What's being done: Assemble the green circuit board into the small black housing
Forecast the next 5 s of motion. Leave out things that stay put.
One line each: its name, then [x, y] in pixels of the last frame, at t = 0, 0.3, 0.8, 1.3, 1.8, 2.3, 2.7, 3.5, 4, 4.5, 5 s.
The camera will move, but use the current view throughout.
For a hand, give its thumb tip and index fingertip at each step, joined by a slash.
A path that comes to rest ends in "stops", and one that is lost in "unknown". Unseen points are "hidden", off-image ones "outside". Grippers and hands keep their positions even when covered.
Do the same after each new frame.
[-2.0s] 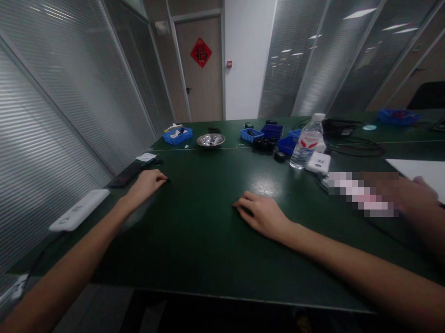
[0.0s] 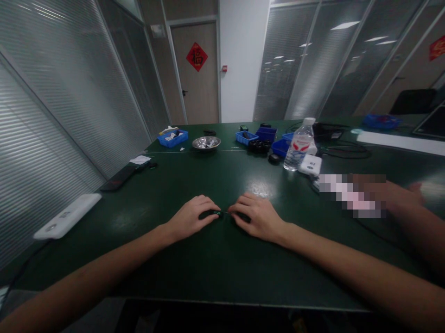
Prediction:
small screwdriver: [230, 214] [228, 218] [227, 217] [230, 217] [230, 218] [228, 218] [228, 217] [225, 223] stops
small black housing: [218, 215] [218, 218] [219, 218] [219, 218] [218, 219] [217, 218] [218, 217] [221, 223] [222, 222] [223, 226] [224, 227]
left hand: [217, 217]/[222, 212] [220, 224]/[225, 217] [220, 223]/[223, 219] [219, 223]/[223, 218] [220, 224]/[224, 219] [221, 224]/[223, 219] [221, 221]/[224, 218] [220, 228]/[228, 222] [222, 226]/[227, 222] [222, 231]/[230, 226] [224, 233]/[229, 228]
right hand: [236, 217]/[230, 213] [234, 221]/[228, 219] [234, 221]/[228, 219] [234, 219]/[234, 220] [233, 219]/[233, 220] [231, 222]/[230, 222] [231, 220]/[230, 221] [229, 226]/[229, 227] [229, 225]/[231, 227] [231, 228]/[232, 230] [228, 230]/[230, 231]

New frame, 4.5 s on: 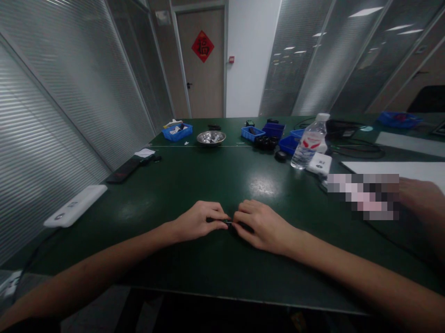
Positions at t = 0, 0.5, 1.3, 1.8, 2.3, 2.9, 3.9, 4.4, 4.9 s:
small screwdriver: [232, 223] [231, 223] [227, 218] [229, 217] [233, 207] stops
small black housing: [227, 223] [228, 224] [224, 215] [225, 214] [223, 223] stops
left hand: [228, 228]/[235, 223] [229, 230]/[234, 226] [230, 223]/[232, 225] [227, 218]/[231, 219] [222, 208]/[224, 208] [215, 208]/[220, 208] unknown
right hand: [236, 226]/[237, 228] [233, 228]/[235, 229] [231, 221]/[231, 223] [233, 220]/[231, 222] [237, 210]/[236, 214] stops

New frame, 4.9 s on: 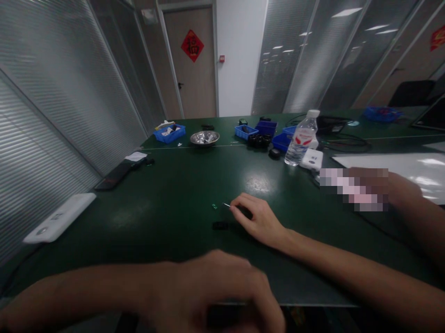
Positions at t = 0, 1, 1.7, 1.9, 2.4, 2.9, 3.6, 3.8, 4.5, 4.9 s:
small black housing: [220, 226] [213, 214] [141, 181] [140, 180] hidden hidden hidden hidden hidden hidden
small black housing: hidden hidden hidden hidden [141, 181] [139, 181] [146, 182] [183, 191] [221, 211] [220, 213]
left hand: outside [213, 217]/[217, 213] [140, 184]/[143, 179] [138, 183]/[141, 178] [137, 182]/[140, 179] [136, 182]/[139, 181] [144, 182]/[146, 182] [179, 193]/[183, 193] [215, 202]/[216, 205] [220, 216]/[225, 211]
right hand: [234, 209]/[232, 212] [236, 206]/[234, 210] [237, 210]/[235, 214] [236, 210]/[234, 214] [235, 210]/[233, 215] [235, 210]/[233, 214] [234, 210]/[232, 215] [234, 210]/[232, 214] [241, 212]/[240, 212] [242, 216]/[241, 216]

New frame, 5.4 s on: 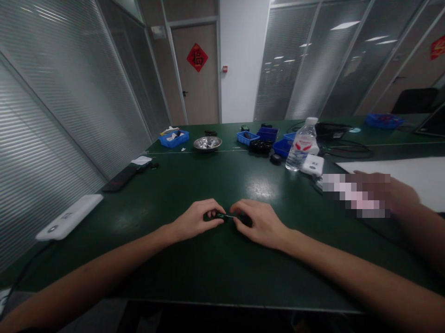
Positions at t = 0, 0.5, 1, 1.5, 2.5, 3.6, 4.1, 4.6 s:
small black housing: [218, 216] [222, 217] [221, 219] [225, 222] [225, 221] [225, 218] stops
right hand: [237, 221]/[233, 214] [235, 220]/[231, 220] [236, 223]/[234, 221] [235, 224]/[234, 223] [234, 223]/[233, 223] [239, 226]/[235, 221] [235, 223]/[234, 220] [234, 221]/[232, 217]

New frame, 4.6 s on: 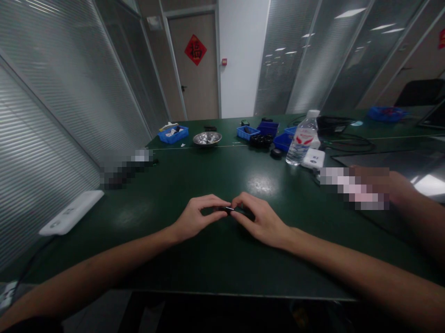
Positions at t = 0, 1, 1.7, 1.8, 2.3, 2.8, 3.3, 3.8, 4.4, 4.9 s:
small black housing: [227, 210] [225, 224] [227, 222] [222, 217] [212, 208] [212, 208] [212, 208] [212, 207] [209, 199] [191, 191]
green circuit board: hidden [218, 199] [216, 200] [216, 200] [214, 201] [212, 200] [208, 195] hidden hidden hidden
left hand: [225, 215]/[233, 206] [214, 202]/[222, 197] [228, 231]/[230, 221] [224, 222]/[226, 216] [207, 199]/[213, 196] [210, 202]/[213, 200] [205, 199]/[207, 197] [214, 205]/[218, 199] [212, 203]/[213, 200] [189, 192]/[193, 188]

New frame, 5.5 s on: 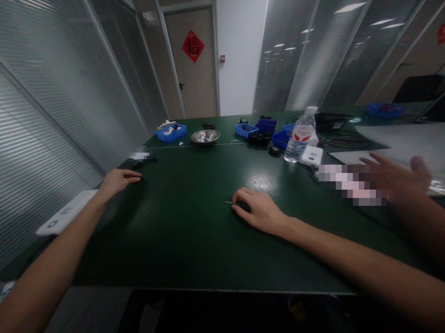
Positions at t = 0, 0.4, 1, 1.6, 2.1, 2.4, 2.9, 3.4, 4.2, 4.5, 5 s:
small screwdriver: [232, 203] [231, 203] [231, 204] [231, 203] [230, 204] [230, 204] [229, 204] [228, 204] [227, 210] stops
small black housing with green circuit board: hidden hidden hidden hidden hidden hidden hidden [167, 184] [212, 211] [212, 211] [216, 213]
left hand: [142, 179]/[140, 176] [143, 176]/[140, 176] [139, 179]/[140, 179] [139, 179]/[140, 180] [139, 179]/[138, 181] [139, 179]/[139, 181] [139, 178]/[138, 180] [164, 186]/[167, 185] [217, 218]/[219, 213] [217, 217]/[221, 212] [215, 215]/[218, 209]
right hand: [236, 208]/[235, 204] [236, 208]/[235, 204] [236, 208]/[235, 204] [236, 209]/[235, 204] [235, 209]/[234, 204] [235, 209]/[234, 204] [234, 209]/[233, 205] [234, 209]/[233, 205] [231, 214]/[229, 212] [230, 215]/[228, 214] [229, 217]/[227, 216]

